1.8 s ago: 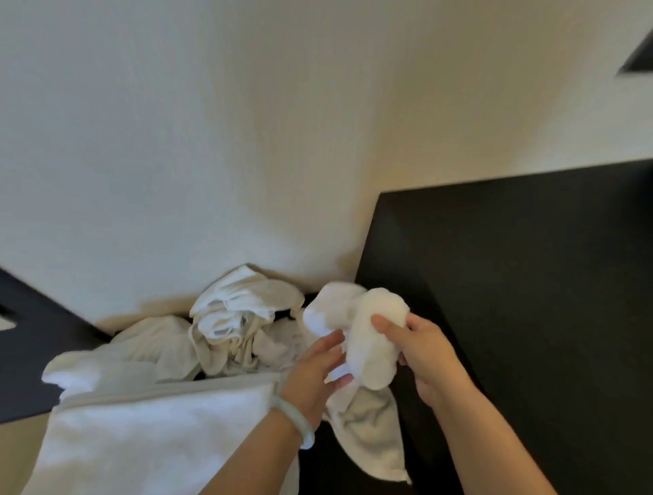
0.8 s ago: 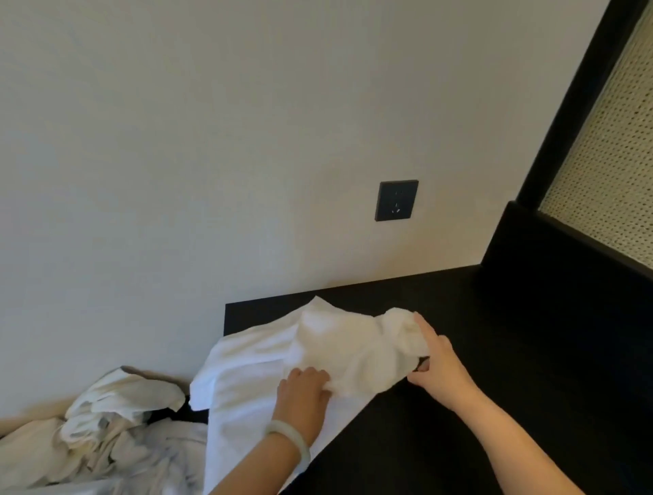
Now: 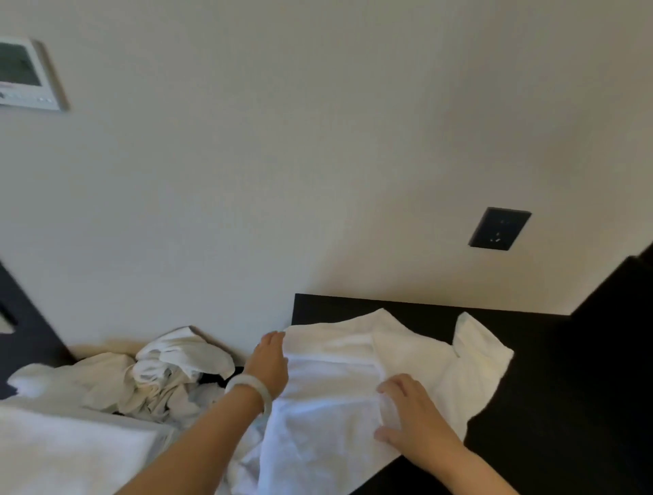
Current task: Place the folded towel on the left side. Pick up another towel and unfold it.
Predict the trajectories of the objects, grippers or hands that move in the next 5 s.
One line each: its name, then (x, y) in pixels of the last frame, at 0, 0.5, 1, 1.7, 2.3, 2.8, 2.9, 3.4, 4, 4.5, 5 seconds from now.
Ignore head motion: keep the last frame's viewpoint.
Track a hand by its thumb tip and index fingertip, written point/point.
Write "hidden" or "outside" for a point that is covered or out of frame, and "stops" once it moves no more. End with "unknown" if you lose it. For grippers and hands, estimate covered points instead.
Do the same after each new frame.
white towel: (352, 393) (363, 393) (420, 387) (429, 374) (445, 377) (471, 364) (476, 363) (475, 357) (465, 370) (492, 348) (527, 227)
left hand: (282, 354)/(278, 328) (277, 358)/(274, 324) (428, 329)/(437, 316) (396, 355)/(383, 359) (427, 344)/(414, 343) (470, 352)/(472, 359) (478, 354)/(479, 362) (484, 356)/(485, 362) (389, 330)/(380, 312) (372, 267)/(377, 270) (389, 95)/(392, 101)
right hand: (374, 423)/(374, 388) (409, 390)/(403, 391) (441, 355)/(447, 354) (471, 310)/(467, 311) (452, 328)/(461, 333) (482, 384)/(490, 360) (492, 376)/(499, 363) (511, 378)/(514, 369) (576, 367)/(577, 354) (601, 317)/(606, 308) outside

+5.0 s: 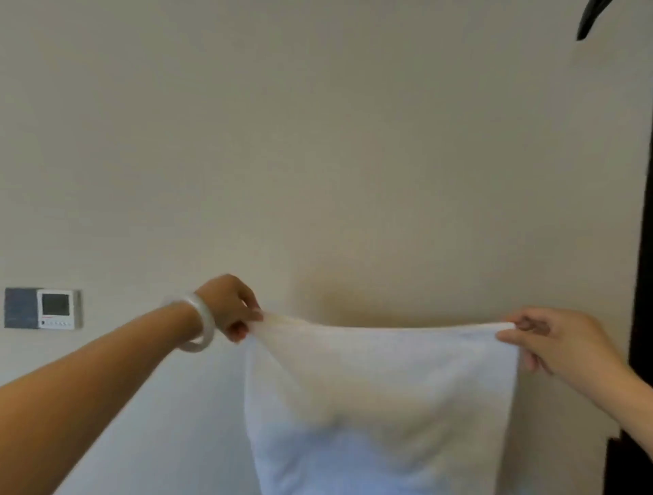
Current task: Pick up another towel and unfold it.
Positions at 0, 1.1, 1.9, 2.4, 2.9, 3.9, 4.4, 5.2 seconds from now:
white towel: (380, 418) (370, 430) outside outside outside outside outside outside
left hand: (258, 317)/(257, 321) (235, 354)/(240, 348) outside outside outside outside outside outside
right hand: (491, 329)/(506, 333) (494, 406)/(501, 388) outside outside outside outside outside outside

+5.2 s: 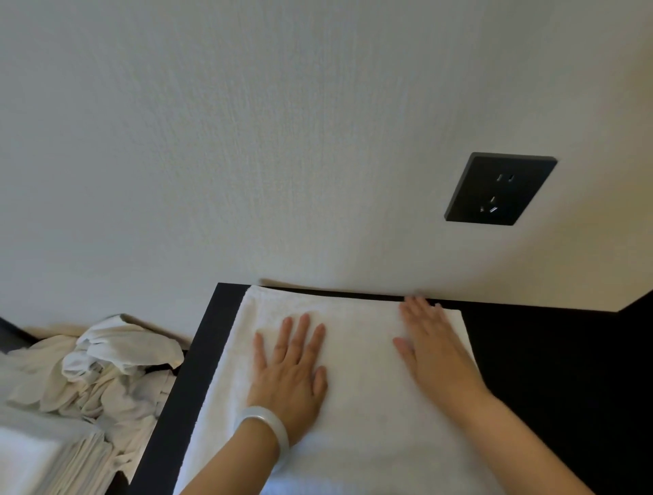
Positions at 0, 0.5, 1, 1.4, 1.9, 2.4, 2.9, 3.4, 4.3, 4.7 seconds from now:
left hand: (317, 371)/(314, 334) (322, 369)/(319, 334) (302, 328)/(286, 299) (300, 338)/(282, 304) (289, 394)/(283, 356) (284, 393)/(282, 340) (287, 383)/(281, 341) outside/(298, 469) outside outside
right hand: (391, 338)/(398, 310) (369, 345)/(381, 320) (382, 338)/(395, 302) (383, 338)/(400, 302) (360, 339)/(383, 315) (451, 394)/(475, 359) (434, 447)/(452, 389) outside/(344, 461) outside outside

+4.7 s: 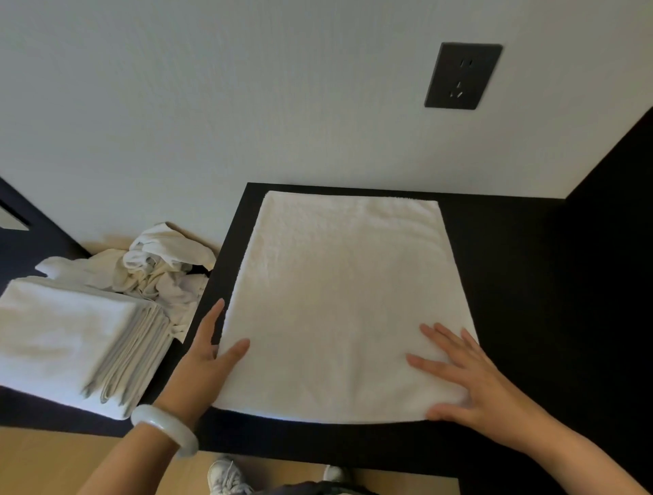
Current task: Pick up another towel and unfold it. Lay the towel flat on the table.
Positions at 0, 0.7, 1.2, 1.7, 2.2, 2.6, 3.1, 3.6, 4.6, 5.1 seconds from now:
white towel: (349, 306) (353, 275) (356, 242) (355, 259) (358, 305) (360, 302) (354, 295) (354, 300) (308, 294) (314, 288)
left hand: (251, 339)/(229, 299) (239, 290)/(260, 273) (267, 208)/(256, 196) (327, 229)/(326, 204) (287, 258)/(283, 245) (270, 250)/(255, 249) (253, 227)/(249, 246) (251, 235)/(248, 248) (240, 268)/(240, 271) (243, 272)/(240, 268)
right hand: (425, 413)/(404, 356) (433, 354)/(413, 334) (420, 209)/(420, 201) (371, 226)/(370, 206) (407, 265)/(412, 265) (434, 260)/(442, 264) (427, 229)/(427, 236) (424, 235)/(434, 231) (251, 244)/(253, 243) (241, 248)/(250, 239)

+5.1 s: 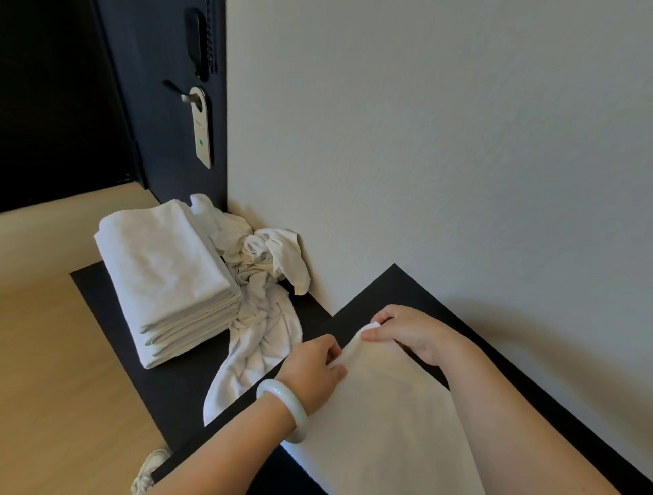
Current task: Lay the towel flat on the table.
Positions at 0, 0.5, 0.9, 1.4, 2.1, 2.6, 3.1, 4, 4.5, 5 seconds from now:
white towel: (398, 439) (419, 432) (428, 467) (428, 467) (428, 467) (428, 467) (428, 491) stops
left hand: (344, 363)/(346, 357) (337, 355)/(332, 342) (311, 373)/(311, 367) (362, 398)/(370, 349) (368, 399)/(375, 353) outside/(499, 480) outside/(495, 478) outside/(498, 486) (420, 435)/(415, 412) (452, 445)/(459, 406)
right hand: (358, 335)/(368, 328) (375, 312)/(378, 296) (345, 339)/(357, 309) (381, 346)/(388, 317) outside/(484, 473) outside outside outside outside/(542, 466) (450, 442)/(456, 409)

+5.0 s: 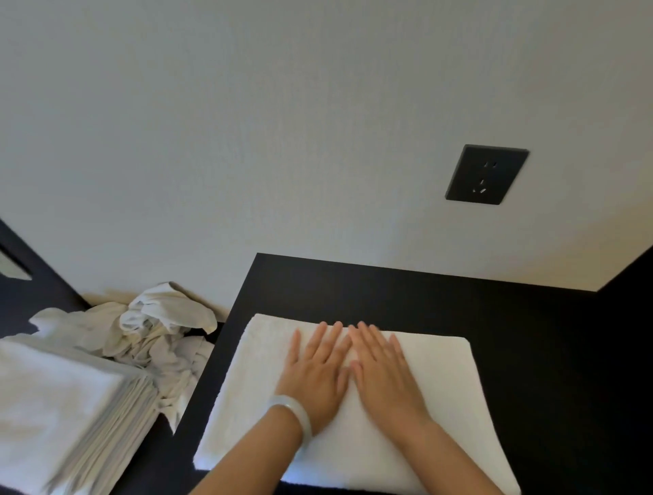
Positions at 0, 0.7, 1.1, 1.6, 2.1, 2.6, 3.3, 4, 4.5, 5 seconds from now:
white towel: (355, 406) (355, 406) (355, 406) (355, 406) (353, 408) (317, 425) outside outside (12, 403) (11, 405)
left hand: (351, 362)/(350, 329) (305, 384)/(305, 354) (345, 419)/(344, 376) (251, 410)/(238, 365) (236, 361)/(217, 366) (189, 396)/(197, 400) outside outside outside outside
right hand: (351, 361)/(353, 331) (385, 365)/(392, 328) (348, 420)/(350, 393) (450, 421)/(474, 377) (460, 397)/(481, 390) (412, 381)/(418, 364) (67, 413)/(77, 396) (76, 409)/(81, 394) (89, 403)/(104, 397) (83, 417)/(119, 400)

